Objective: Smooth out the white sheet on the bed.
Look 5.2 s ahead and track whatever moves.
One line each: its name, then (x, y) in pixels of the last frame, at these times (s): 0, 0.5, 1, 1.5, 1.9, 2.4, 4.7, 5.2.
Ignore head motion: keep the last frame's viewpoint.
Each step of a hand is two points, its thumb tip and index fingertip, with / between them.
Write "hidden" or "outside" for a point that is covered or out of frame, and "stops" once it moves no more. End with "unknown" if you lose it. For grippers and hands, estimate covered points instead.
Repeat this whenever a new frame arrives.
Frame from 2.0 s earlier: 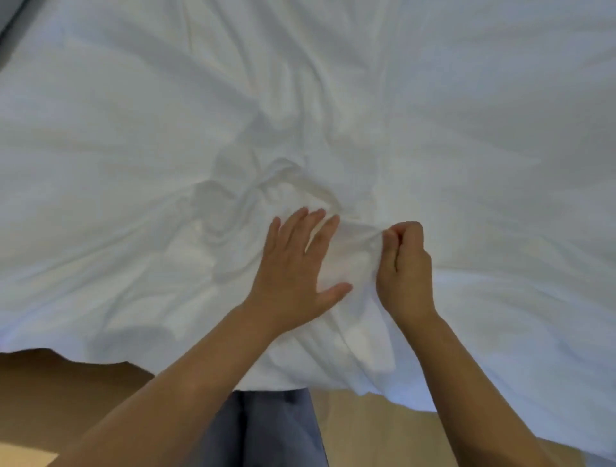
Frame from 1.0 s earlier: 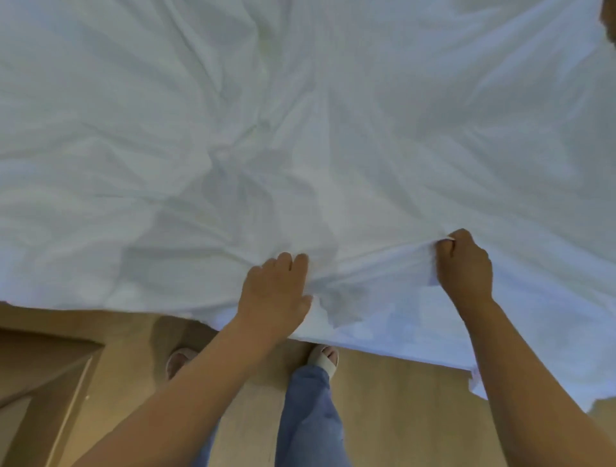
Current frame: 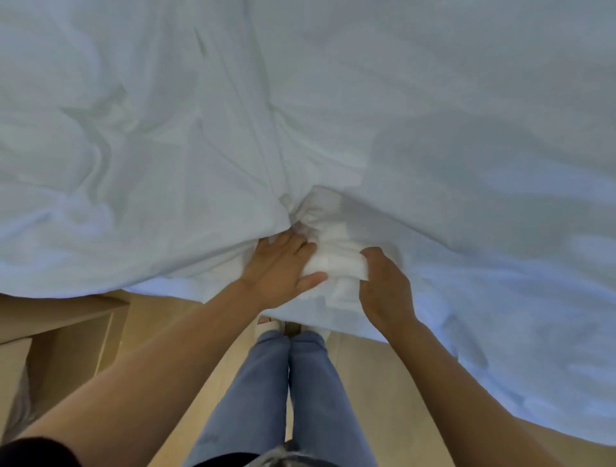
white sheet (duvet cover): (298, 159) (434, 161) (504, 163) (403, 114) (445, 118) outside (257, 107) (257, 107)
left hand: (321, 269)/(304, 255) (610, 323)/(598, 319) outside/(572, 281) (532, 143)/(464, 135) outside outside unknown
right hand: (369, 268)/(360, 247) outside outside (588, 155)/(583, 178) outside outside unknown

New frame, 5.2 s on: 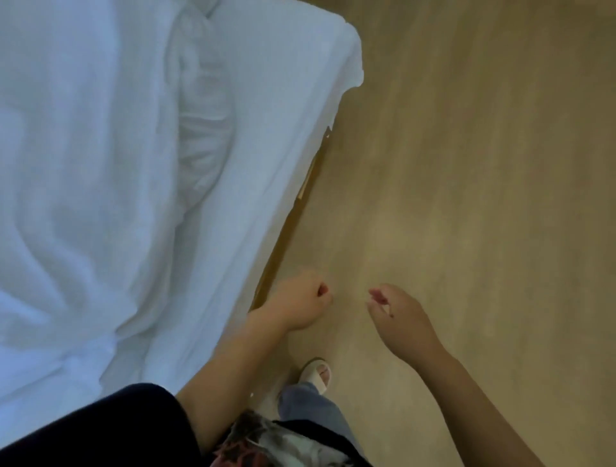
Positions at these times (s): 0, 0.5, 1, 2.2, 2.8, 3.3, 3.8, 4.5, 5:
white sheet (duvet cover): (87, 183) (87, 183) (87, 183) (87, 183) (87, 183) (87, 183) (87, 183) outside outside
left hand: (332, 293)/(320, 305) (342, 135)/(334, 143) outside outside outside outside outside outside outside
right hand: (368, 297)/(365, 291) (416, 106)/(408, 105) outside outside outside outside outside outside outside

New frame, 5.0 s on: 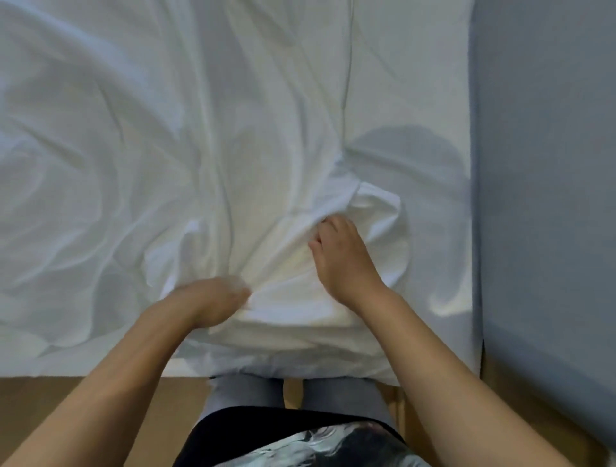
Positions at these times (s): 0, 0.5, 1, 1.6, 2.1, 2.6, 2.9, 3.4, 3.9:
white sheet (duvet cover): (173, 183) (177, 195) (157, 187) (183, 203) (211, 190) (250, 163) (238, 184) (237, 179) (229, 182)
left hand: (253, 285)/(246, 299) (316, 232)/(316, 191) (180, 153)/(182, 168) (343, 307)/(332, 288) (357, 223)/(347, 244) (371, 173)/(358, 165) (369, 264)/(351, 266) (352, 178)/(337, 185) (329, 185)/(314, 191)
right hand: (311, 235)/(315, 246) (337, 233)/(356, 230) (328, 258)/(331, 238) (342, 299)/(343, 293) (398, 229)/(414, 254) (394, 248)/(407, 267) (399, 228)/(408, 247) (388, 248)/(395, 254) (366, 245)/(369, 263)

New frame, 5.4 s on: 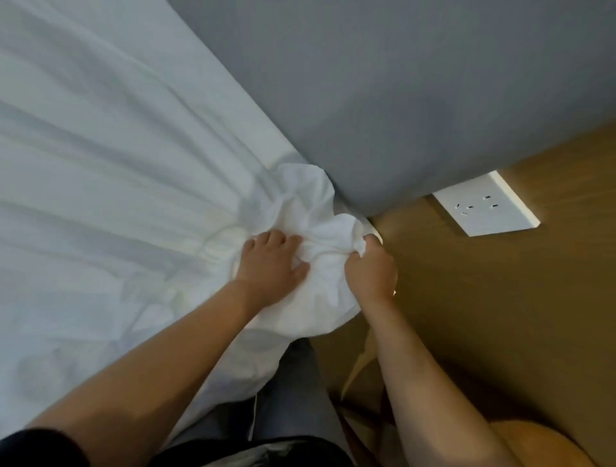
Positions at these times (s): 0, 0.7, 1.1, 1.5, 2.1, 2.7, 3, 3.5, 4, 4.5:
white sheet (duvet cover): (135, 212) (51, 215) outside outside outside outside outside outside outside outside
left hand: (306, 259)/(297, 236) (200, 222)/(208, 213) (69, 201)/(83, 214) (75, 210)/(84, 201) (100, 201)/(51, 183) (141, 170)/(81, 149) (133, 178)/(87, 167) (70, 146)/(10, 144) (152, 143)/(121, 142) (35, 77)/(42, 92)
right hand: (355, 248)/(359, 237) (277, 228)/(279, 206) (107, 208)/(123, 220) (127, 183)/(138, 165) (160, 159)/(169, 178) (140, 123)/(134, 136) (134, 175)/(137, 180) (84, 123)/(90, 122) (205, 121)/(205, 117) (94, 48)/(117, 60)

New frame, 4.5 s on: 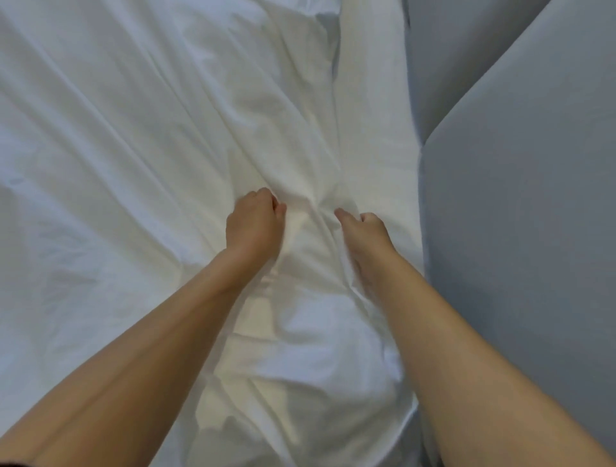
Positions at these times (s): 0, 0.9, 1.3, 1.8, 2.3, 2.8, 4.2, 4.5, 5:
white sheet (duvet cover): (178, 212) (152, 159) (156, 152) (167, 151) (166, 140) (154, 130) (220, 151) (237, 191) (228, 254)
left hand: (278, 196)/(271, 206) (226, 94)/(201, 107) (187, 105)/(153, 65) (260, 150)/(252, 139) (257, 143)/(250, 134) (252, 148)/(251, 131) (328, 183)/(314, 183) (358, 289)/(340, 227) (330, 372)/(312, 357)
right hand: (340, 208)/(345, 218) (317, 152)/(315, 153) (297, 131)/(300, 148) (368, 159)/(376, 157) (284, 157)/(295, 169) (275, 164)/(293, 186) (413, 179)/(414, 197) (367, 235)/(389, 249) (356, 341)/(365, 346)

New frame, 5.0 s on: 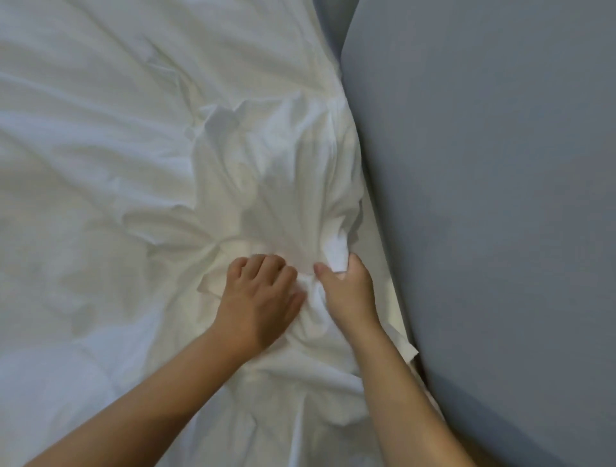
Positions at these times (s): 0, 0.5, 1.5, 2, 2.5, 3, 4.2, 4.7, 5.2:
white sheet (duvet cover): (173, 212) (173, 243) (177, 397) (97, 435) outside outside (246, 456) outside outside
left hand: (298, 286)/(282, 281) (338, 374)/(313, 334) outside/(274, 420) (191, 464)/(193, 461) outside outside outside outside outside
right hand: (316, 257)/(325, 259) (364, 317)/(384, 323) (373, 438)/(399, 414) outside/(233, 459) outside outside outside outside (395, 466)/outside

